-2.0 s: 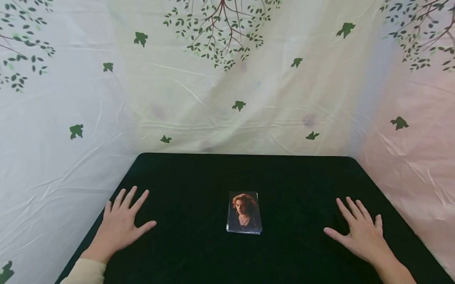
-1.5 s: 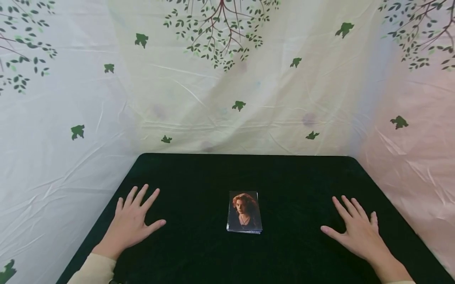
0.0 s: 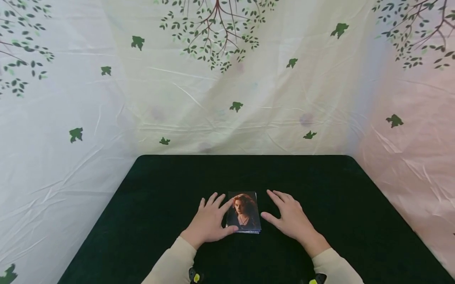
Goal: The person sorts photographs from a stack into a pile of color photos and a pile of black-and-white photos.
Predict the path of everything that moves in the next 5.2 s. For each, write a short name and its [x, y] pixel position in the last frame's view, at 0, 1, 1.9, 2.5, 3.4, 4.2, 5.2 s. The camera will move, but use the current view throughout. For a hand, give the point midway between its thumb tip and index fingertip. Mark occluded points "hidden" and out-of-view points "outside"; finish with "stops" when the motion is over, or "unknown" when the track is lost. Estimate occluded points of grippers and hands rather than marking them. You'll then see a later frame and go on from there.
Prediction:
color portrait photo of a red-haired woman: [243, 211] [242, 212] [243, 214] [243, 213] [242, 211] [236, 208] [205, 212]
left hand: [236, 212] [236, 221] [234, 219] [234, 215] [231, 209] [224, 206] [191, 210]
right hand: [265, 202] [252, 214] [254, 211] [255, 208] [257, 206] [251, 203] [219, 211]

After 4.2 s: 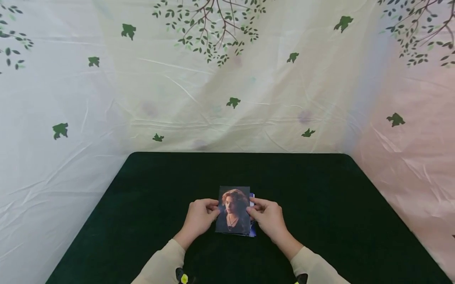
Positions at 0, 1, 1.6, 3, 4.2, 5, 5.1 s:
color portrait photo of a red-haired woman: [233, 209] [200, 213] [193, 215] [190, 215] stops
blue-toned color photo: [253, 215] [253, 215] [253, 215] [253, 215] [253, 215] [236, 212] [235, 213]
left hand: [220, 206] [186, 211] [179, 213] [177, 213] [215, 206] [228, 213] [227, 213]
right hand: [248, 203] [215, 212] [207, 213] [205, 213] [255, 200] [252, 208] [252, 208]

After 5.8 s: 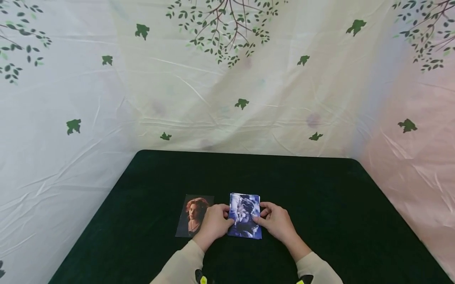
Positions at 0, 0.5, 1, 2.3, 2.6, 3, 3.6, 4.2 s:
blue-toned color photo: [245, 215] [245, 215] [245, 215] [247, 213] [247, 211] [248, 208] [246, 207] [237, 206]
left hand: [233, 214] [233, 214] [234, 214] [234, 208] [233, 207] [234, 204] [231, 201] [222, 200]
right hand: [257, 211] [257, 210] [257, 210] [261, 205] [262, 205] [263, 203] [262, 202] [254, 202]

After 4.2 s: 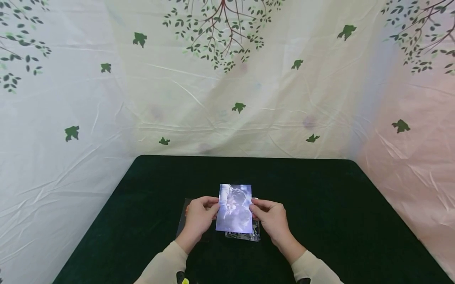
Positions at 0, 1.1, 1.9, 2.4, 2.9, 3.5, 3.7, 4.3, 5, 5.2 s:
blue-toned color photo: [235, 207] [216, 205] [200, 207] [196, 214] [195, 217] stops
left hand: [220, 202] [200, 200] [186, 202] [182, 208] [182, 212] [183, 214] [183, 215] [183, 215] [183, 215] [184, 211]
right hand: [251, 204] [233, 201] [217, 204] [211, 211] [209, 215] [209, 217] [210, 217] [210, 217] [209, 216] [213, 210]

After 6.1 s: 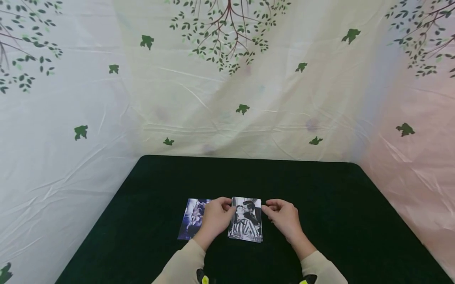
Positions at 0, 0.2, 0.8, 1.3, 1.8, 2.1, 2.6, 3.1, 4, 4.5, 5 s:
black-and-white photo of a couple with striped dress: [246, 219] [246, 219] [246, 219] [247, 218] [247, 218] [247, 218] [247, 218] [246, 218] [247, 214] [252, 212] [262, 212]
left hand: [234, 204] [235, 205] [235, 210] [236, 212] [236, 215] [236, 214] [236, 214] [236, 214] [235, 208] [238, 205] [249, 206]
right hand: [265, 204] [263, 206] [262, 209] [261, 211] [259, 212] [259, 212] [259, 212] [259, 211] [261, 206] [265, 201] [275, 205]

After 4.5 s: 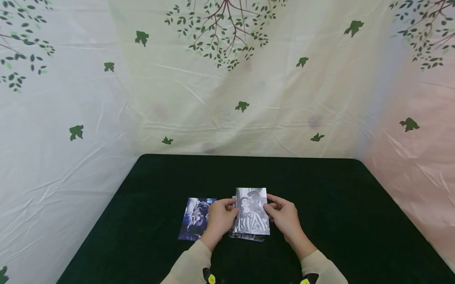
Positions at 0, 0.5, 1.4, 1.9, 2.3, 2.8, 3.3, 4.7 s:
black-and-white photo of a couple with striped dress: [252, 211] [263, 211] [295, 217] stops
left hand: [238, 204] [249, 205] [280, 214] [280, 214] [281, 216] [281, 220] [279, 221] [229, 202]
right hand: [266, 200] [276, 203] [307, 211] [306, 214] [306, 215] [305, 216] [305, 216] [266, 209]

